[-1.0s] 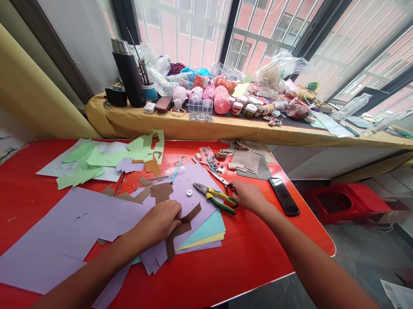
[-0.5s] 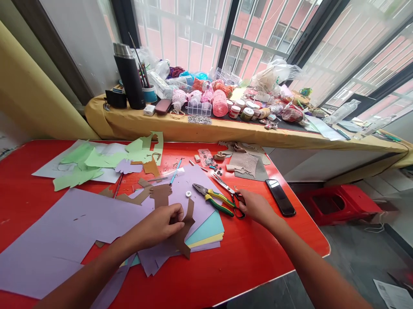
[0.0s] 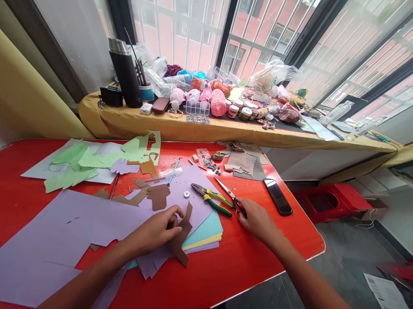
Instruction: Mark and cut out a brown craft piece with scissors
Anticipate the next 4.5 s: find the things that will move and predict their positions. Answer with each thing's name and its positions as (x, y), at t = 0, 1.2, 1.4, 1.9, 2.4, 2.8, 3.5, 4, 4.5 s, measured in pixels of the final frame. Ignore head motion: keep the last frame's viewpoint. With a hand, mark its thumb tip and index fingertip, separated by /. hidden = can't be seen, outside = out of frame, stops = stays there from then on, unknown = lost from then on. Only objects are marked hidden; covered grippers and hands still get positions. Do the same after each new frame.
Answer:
metal scissors with black handles: (231, 196) (234, 197) (235, 197) (235, 197) (237, 204) (218, 215) (193, 229) (193, 223) (199, 213)
L-shaped brown paper piece: (180, 235) (183, 246) (183, 246) (183, 246) (182, 246) (191, 232) (172, 209) (182, 206) (190, 210)
left hand: (181, 228)/(182, 223) (188, 201)/(188, 186) (172, 184)/(174, 172) (168, 192)/(172, 185) (188, 221)/(191, 217) (192, 217)/(188, 212) (168, 202)/(169, 200) (170, 206)/(169, 204) (181, 222)/(177, 222)
right hand: (243, 212)/(236, 201) (233, 211)/(233, 202) (233, 211)/(233, 203) (233, 211)/(234, 203) (237, 215)/(237, 206) (228, 227)/(222, 210) (198, 256)/(193, 226) (198, 229)/(189, 222) (198, 213)/(195, 220)

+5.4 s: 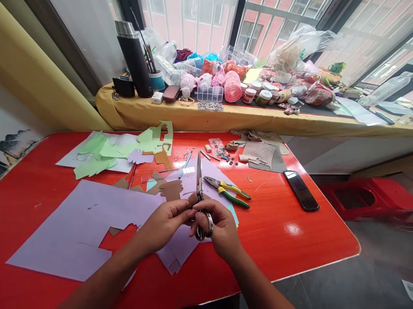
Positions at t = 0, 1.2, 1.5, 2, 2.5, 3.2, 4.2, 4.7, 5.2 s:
metal scissors with black handles: (200, 194) (196, 231) (199, 230) (201, 233) (201, 235) (199, 228) (192, 212) (191, 207) (190, 204)
L-shaped brown paper piece: (194, 202) (168, 181) (176, 185) (173, 185) (176, 187) (175, 187) (168, 180) (167, 177) (166, 175)
left hand: (200, 209)/(204, 222) (172, 179)/(172, 186) (179, 186)/(182, 189) (178, 184)/(182, 185) (182, 188)/(186, 192) (182, 190)/(179, 195) (174, 177)/(170, 181) (175, 173)/(168, 178) (173, 171)/(167, 174)
right hand: (196, 214)/(193, 211) (206, 271)/(196, 223) (203, 268)/(196, 221) (210, 271)/(198, 224) (207, 273)/(196, 224) (200, 262)/(195, 219) (190, 242)/(187, 204) (189, 231)/(186, 199) (186, 223)/(184, 197)

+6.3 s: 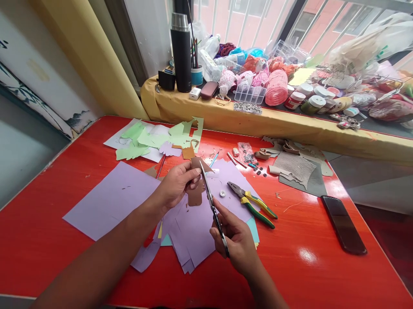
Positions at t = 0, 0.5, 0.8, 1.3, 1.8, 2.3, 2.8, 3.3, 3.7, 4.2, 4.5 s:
metal scissors with black handles: (214, 209) (214, 214) (214, 218) (218, 224) (219, 225) (219, 224) (218, 224) (218, 224) (220, 223) (218, 225) (217, 225)
L-shaped brown paper piece: (196, 174) (195, 179) (196, 179) (201, 180) (199, 178) (199, 176) (203, 176) (201, 180) (203, 179) (201, 183) (201, 183)
left hand: (205, 170)/(198, 174) (201, 169)/(198, 173) (200, 175)/(197, 177) (207, 185)/(208, 186) (208, 183)/(203, 181) (207, 184)/(200, 182) (211, 187)/(199, 186) (214, 190)/(197, 194) (214, 190)/(203, 190) (206, 183)/(205, 183) (206, 181)/(204, 181)
right hand: (209, 228)/(208, 199) (210, 237)/(209, 205) (212, 243)/(209, 207) (220, 248)/(212, 210) (226, 252)/(215, 212) (226, 253)/(215, 212) (225, 254)/(214, 213) (225, 253)/(215, 213) (224, 250)/(217, 212) (222, 251)/(214, 213) (223, 255)/(214, 214)

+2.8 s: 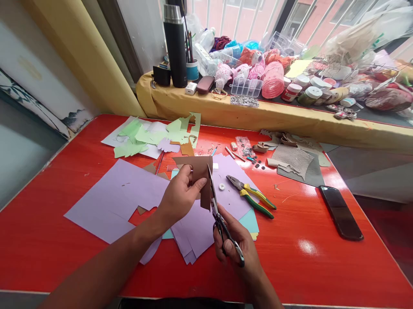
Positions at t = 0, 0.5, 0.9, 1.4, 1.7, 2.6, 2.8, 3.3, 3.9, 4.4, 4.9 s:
L-shaped brown paper piece: (201, 169) (199, 173) (201, 172) (200, 176) (199, 176) (198, 177) (198, 177) (198, 178) (207, 174) stops
left hand: (209, 179)/(197, 179) (212, 181)/(196, 187) (212, 182)/(202, 182) (204, 175)/(204, 175) (204, 173)/(202, 173) (204, 174)/(203, 171) (205, 175)/(203, 171) (204, 172)/(202, 176) (212, 181)/(207, 186) (214, 182)/(211, 186) (214, 182)/(206, 187)
right hand: (225, 241)/(213, 204) (224, 241)/(214, 204) (223, 238)/(216, 203) (221, 239)/(213, 204) (222, 242)/(213, 205) (212, 237)/(210, 205) (211, 236)/(210, 205) (214, 238)/(211, 206) (225, 238)/(218, 204) stops

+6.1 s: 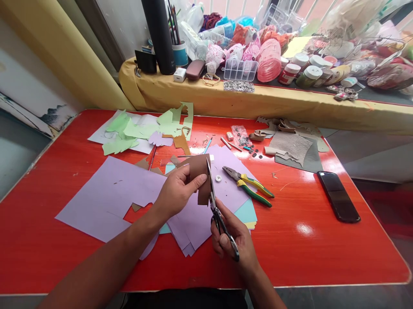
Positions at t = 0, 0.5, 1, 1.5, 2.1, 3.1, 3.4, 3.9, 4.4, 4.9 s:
left hand: (206, 175)/(198, 183) (207, 176)/(201, 182) (209, 176)/(205, 180) (208, 175)/(204, 178) (202, 164)/(194, 177) (205, 169)/(201, 175) (205, 167)/(197, 177) (203, 168)/(196, 176) stops
right hand: (220, 234)/(212, 197) (220, 231)/(213, 199) (218, 230)/(212, 199) (216, 230)/(214, 199) (214, 235)/(212, 200) (216, 237)/(213, 200) (215, 234)/(212, 200) (213, 235)/(211, 202) (217, 239)/(210, 202) (211, 233)/(209, 203)

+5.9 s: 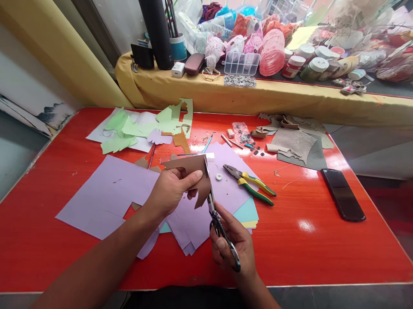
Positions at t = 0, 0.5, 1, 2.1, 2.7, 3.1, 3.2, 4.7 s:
left hand: (202, 171)/(193, 183) (205, 171)/(196, 179) (207, 174)/(198, 184) (207, 172)/(206, 171) (208, 173)/(206, 173) (208, 172)/(206, 176) unknown

